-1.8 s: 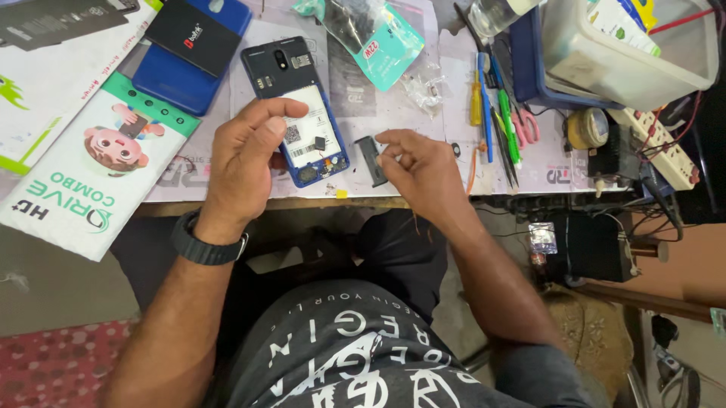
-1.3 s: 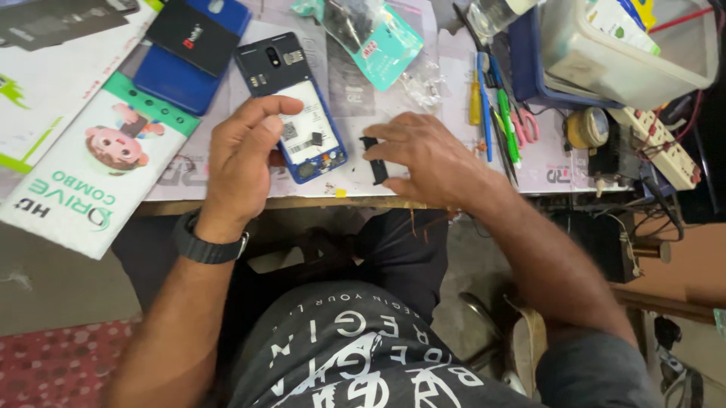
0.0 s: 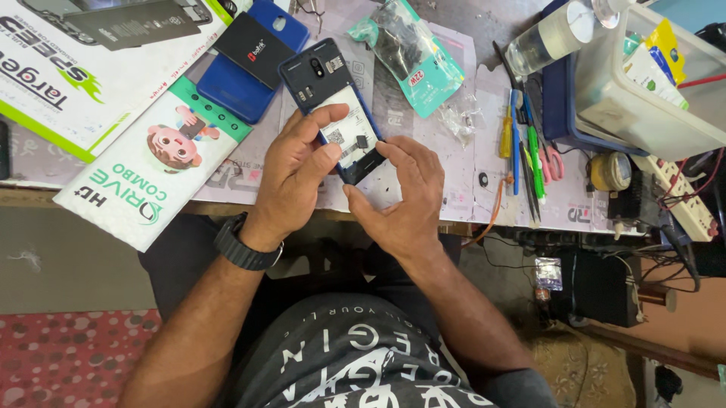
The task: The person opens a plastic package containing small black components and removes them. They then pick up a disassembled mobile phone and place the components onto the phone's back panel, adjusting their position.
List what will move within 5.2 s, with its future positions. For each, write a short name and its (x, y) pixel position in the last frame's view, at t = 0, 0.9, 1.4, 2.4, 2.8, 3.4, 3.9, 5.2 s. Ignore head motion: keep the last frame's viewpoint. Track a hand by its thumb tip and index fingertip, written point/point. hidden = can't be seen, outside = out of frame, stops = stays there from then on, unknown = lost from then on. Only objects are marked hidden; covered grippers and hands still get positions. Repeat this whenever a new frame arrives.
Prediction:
blue disassembled phone: (334, 111) (334, 108) (337, 116) (367, 113) (363, 109) (364, 110) (352, 104) (346, 126)
black plastic phone end cover: (364, 168) (366, 166) (373, 172) (388, 176) (382, 173) (383, 175) (378, 162) (384, 181)
left hand: (334, 147)/(346, 112) (328, 162)/(348, 111) (352, 179)/(345, 117) (358, 168)/(330, 91) (367, 187)/(348, 111) (364, 191)/(346, 114) (359, 160)/(346, 132) (354, 166)/(365, 122)
right hand: (351, 190)/(381, 145) (349, 189)/(382, 148) (364, 196)/(402, 136) (405, 172)/(393, 165) (403, 170)/(391, 163) (404, 170)/(395, 162) (396, 152)/(387, 149) (397, 167)/(380, 155)

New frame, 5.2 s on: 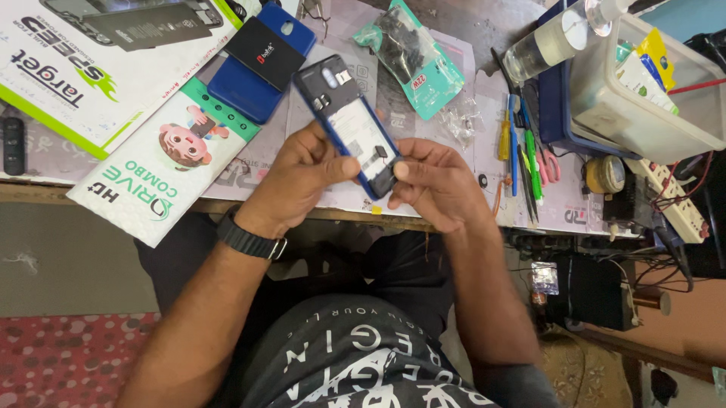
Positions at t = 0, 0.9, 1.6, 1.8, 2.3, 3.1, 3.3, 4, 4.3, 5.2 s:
blue disassembled phone: (348, 126) (329, 132) (328, 131) (329, 133) (332, 134) (331, 135) (330, 134) (339, 147) (304, 163) (236, 146)
black plastic phone end cover: (385, 179) (381, 177) (382, 175) (380, 178) (381, 177) (382, 177) (381, 177) (429, 120) (320, 79) hidden
small oval phone speaker: hidden hidden hidden hidden hidden hidden hidden (372, 202) (327, 222) hidden
left hand: (357, 164)/(367, 122) (344, 181)/(359, 130) (345, 183)/(357, 124) (350, 186)/(361, 125) (357, 190)/(361, 125) (355, 193)/(362, 125) (353, 191)/(359, 125) (345, 190)/(366, 138) (287, 200)/(325, 141) (250, 193)/(278, 140)
right hand: (397, 166)/(381, 154) (380, 206)/(397, 151) (373, 212)/(397, 159) (370, 211)/(393, 159) (369, 210)/(390, 160) (375, 211)/(392, 164) (374, 211)/(391, 166) (411, 142)/(427, 96) (325, 115)/(320, 58) (303, 215)/(292, 196)

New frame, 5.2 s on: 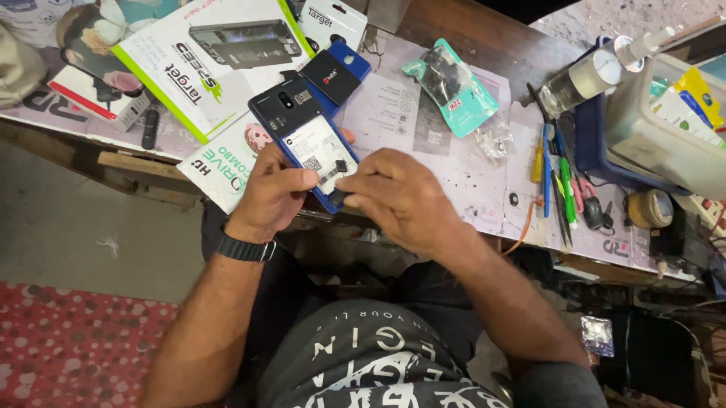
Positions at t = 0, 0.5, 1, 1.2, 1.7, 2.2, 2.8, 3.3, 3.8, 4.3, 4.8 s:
blue disassembled phone: (306, 141) (322, 140) (308, 130) (277, 113) (315, 119) (361, 139) (361, 134) (368, 131) (356, 109) (394, 152) (404, 151)
small oval phone speaker: hidden hidden (429, 177) (434, 178) (433, 168) (453, 180) (467, 181) (452, 176) (441, 169) stops
left hand: (313, 177)/(337, 140) (325, 178)/(343, 143) (291, 160)/(308, 126) (262, 140)/(279, 107) (283, 131)/(292, 114) (325, 142)/(335, 129) (330, 135)/(340, 120) (330, 135)/(337, 119) (330, 118)/(336, 98) (372, 158)/(377, 146) (384, 159)/(383, 149)
right hand: (352, 200)/(346, 181) (354, 204)/(353, 190) (415, 181)/(414, 169) (429, 175)/(429, 164) (435, 177)/(432, 167) (433, 182)/(432, 173) (447, 182)/(444, 175) (450, 165)/(448, 158) (445, 173)/(447, 165) (438, 172)/(441, 162) (437, 176)/(439, 168)

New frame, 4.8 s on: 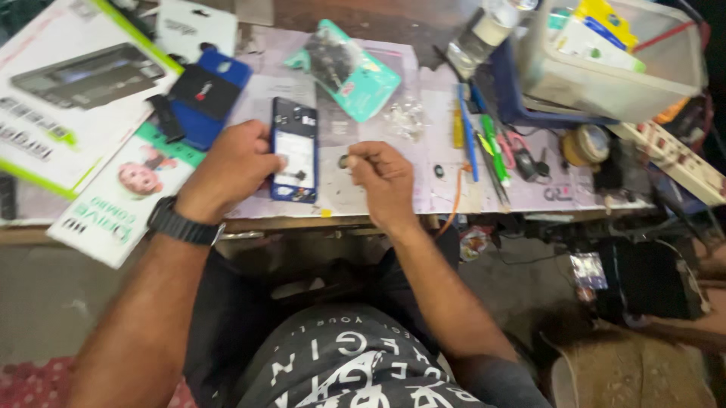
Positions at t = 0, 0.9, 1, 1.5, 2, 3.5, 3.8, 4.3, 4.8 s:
blue disassembled phone: (294, 150) (317, 141) stops
teal pouch of black components: (347, 71) (347, 71) (347, 71) (347, 71) (358, 68) (357, 136) (378, 143) (383, 150) (372, 145)
small oval phone speaker: (344, 162) (445, 137) (446, 146) (440, 160) stops
small oval phone speaker: (439, 171) (439, 171) (439, 171) (439, 171) (439, 171) (429, 159) (425, 157) hidden hidden
left hand: (284, 161)/(284, 150) (269, 144)/(258, 146) (268, 147)/(256, 148) (272, 144)/(258, 147) (281, 151)/(268, 148) (401, 166)/(356, 101) (411, 172)/(383, 114) (417, 174)/(385, 115) (408, 170)/(375, 108)
right hand: (351, 163)/(351, 154) (422, 147)/(427, 136) (429, 148)/(432, 137) (434, 135)/(439, 125) (400, 83)/(391, 55) (442, 163)/(445, 156) (443, 169)/(449, 162) (459, 118)/(462, 110) (431, 163)/(436, 155)

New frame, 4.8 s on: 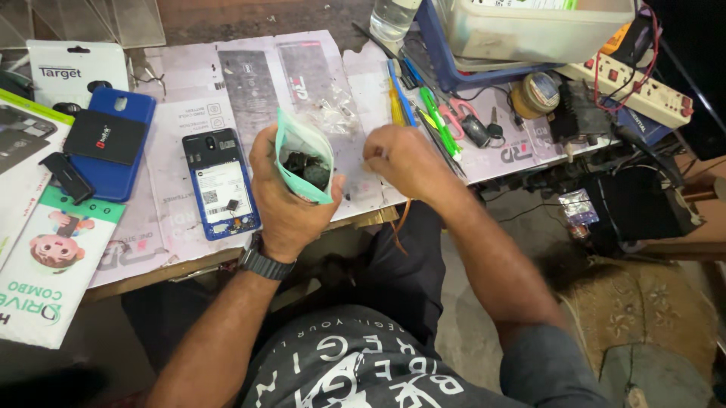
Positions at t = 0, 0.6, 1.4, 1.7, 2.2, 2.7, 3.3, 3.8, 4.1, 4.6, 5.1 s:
teal pouch of black components: (304, 160) (274, 163) (194, 213) (218, 205) (314, 174) (291, 179) (306, 151) (377, 101) (356, 118) stops
small clear plastic bag: (337, 113) (337, 113) (337, 113) (337, 113) (337, 113) (337, 113) (409, 93) (471, 158) (435, 163) (370, 199) (434, 149)
left hand: (340, 181)/(278, 129) (321, 179)/(246, 135) (259, 204)/(152, 176) (271, 205)/(174, 168) (346, 191)/(285, 137) (328, 194)/(264, 145) (339, 177)/(278, 120) (376, 134)/(370, 80) (382, 153)/(384, 96) (373, 193)/(378, 181) (382, 156)/(373, 125)
right hand: (364, 168)/(367, 159) (351, 151)/(349, 139) (324, 168)/(316, 162) (328, 168)/(325, 167) (342, 160)/(339, 147) (341, 113)/(359, 81) (415, 110)/(422, 106) (476, 162)/(484, 161) (443, 175)/(449, 174) (392, 193)/(383, 189) (433, 161)/(438, 159)

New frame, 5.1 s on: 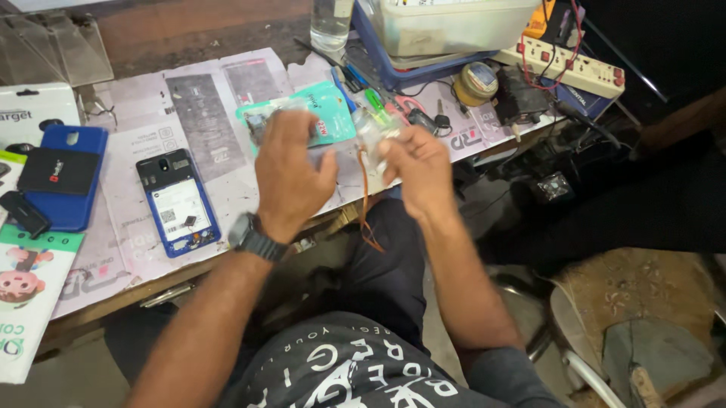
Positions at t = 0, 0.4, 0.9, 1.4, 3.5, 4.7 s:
teal pouch of black components: (298, 120) (318, 110) (319, 153) (306, 150) (304, 122) (295, 130)
small clear plastic bag: (377, 138) (378, 118) (331, 147) hidden hidden hidden
left hand: (331, 153)/(314, 124) (321, 142)/(312, 62) (324, 174)/(309, 97) (322, 175)/(288, 99) (193, 237)/(137, 200) (269, 221)/(235, 196)
right hand: (381, 151)/(386, 149) (389, 123)/(394, 122) (339, 150)/(346, 144) (305, 161)/(312, 161) (281, 217)/(282, 204) (327, 129)/(360, 133)

